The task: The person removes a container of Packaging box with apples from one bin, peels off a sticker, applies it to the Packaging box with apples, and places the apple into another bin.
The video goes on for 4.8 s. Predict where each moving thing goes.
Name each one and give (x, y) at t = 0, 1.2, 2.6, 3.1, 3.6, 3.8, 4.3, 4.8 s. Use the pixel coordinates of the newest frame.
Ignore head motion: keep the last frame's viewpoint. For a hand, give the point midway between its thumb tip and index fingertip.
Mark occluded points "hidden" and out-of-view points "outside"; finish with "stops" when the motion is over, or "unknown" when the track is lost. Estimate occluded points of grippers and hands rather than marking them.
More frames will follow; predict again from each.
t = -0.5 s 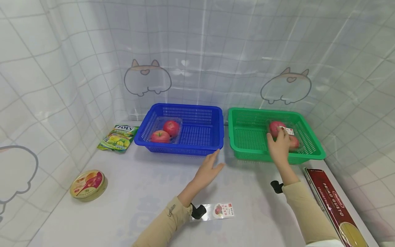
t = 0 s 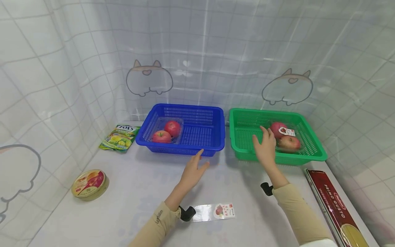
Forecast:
left hand: (200, 156) (160, 147) (134, 135) (136, 137) stops
right hand: (254, 131) (217, 130) (188, 126) (177, 129) (170, 131) (170, 133) (173, 130) (175, 132)

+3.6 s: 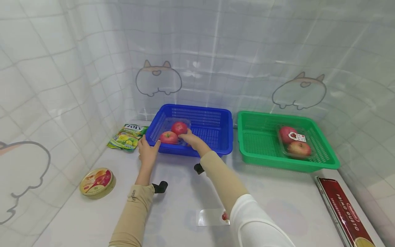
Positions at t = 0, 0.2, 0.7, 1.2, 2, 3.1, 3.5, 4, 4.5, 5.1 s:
clear plastic box with two apples: (175, 132) (175, 132) (175, 132) (178, 133) hidden (181, 121) (180, 120) (181, 122) (183, 124) (193, 127)
left hand: (144, 138) (144, 138) (144, 138) (144, 138) (144, 137) (160, 124) (158, 123) (158, 123) (158, 123) (165, 123)

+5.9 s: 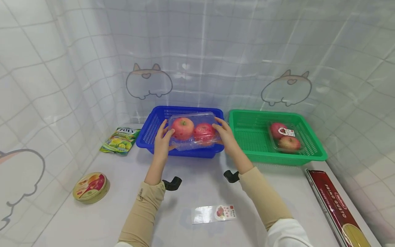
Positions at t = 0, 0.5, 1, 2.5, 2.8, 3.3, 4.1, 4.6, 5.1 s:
clear plastic box with two apples: (193, 131) (203, 136) (210, 140) (217, 174) stops
left hand: (163, 124) (175, 129) (182, 135) (190, 171) (191, 173) (189, 173) (193, 198) (207, 220) (206, 220)
right hand: (209, 120) (219, 128) (228, 137) (235, 174) (233, 176) (232, 177) (233, 181) (214, 210) (214, 216)

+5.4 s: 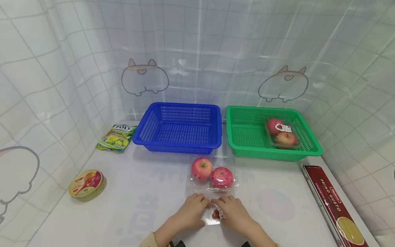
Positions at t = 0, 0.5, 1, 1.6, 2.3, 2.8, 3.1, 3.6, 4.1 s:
fruit label sticker: (217, 214) (217, 217) (215, 218) (213, 221) (216, 204) (214, 199) stops
white sticker backing sheet: (209, 217) (204, 222) (202, 221) (201, 222) (203, 208) (203, 205) (203, 205) (203, 201) (201, 205)
left hand: (201, 220) (205, 221) (207, 218) (205, 216) (206, 207) (205, 202) stops
right hand: (212, 214) (209, 216) (206, 219) (206, 217) (206, 210) (205, 199) stops

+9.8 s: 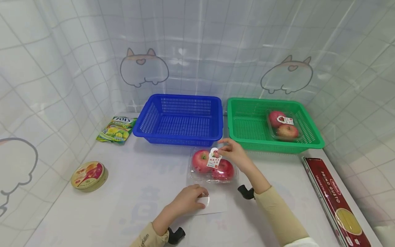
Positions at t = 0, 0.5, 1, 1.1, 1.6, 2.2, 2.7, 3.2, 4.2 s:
clear plastic box with two apples: (212, 165) (212, 165) (212, 165) (212, 165) (212, 165) (212, 165) (213, 164) (214, 167) (231, 166)
fruit label sticker: (214, 158) (213, 158) (213, 158) (213, 158) (213, 159) (213, 159) (213, 158) (213, 160) (232, 158)
left hand: (200, 204) (205, 195) (203, 171) (205, 171) (208, 164) (201, 153) (189, 153) (189, 155) (200, 159)
right hand: (213, 148) (209, 148) (209, 147) (209, 147) (209, 150) (223, 150) (229, 157) (227, 159) (243, 136)

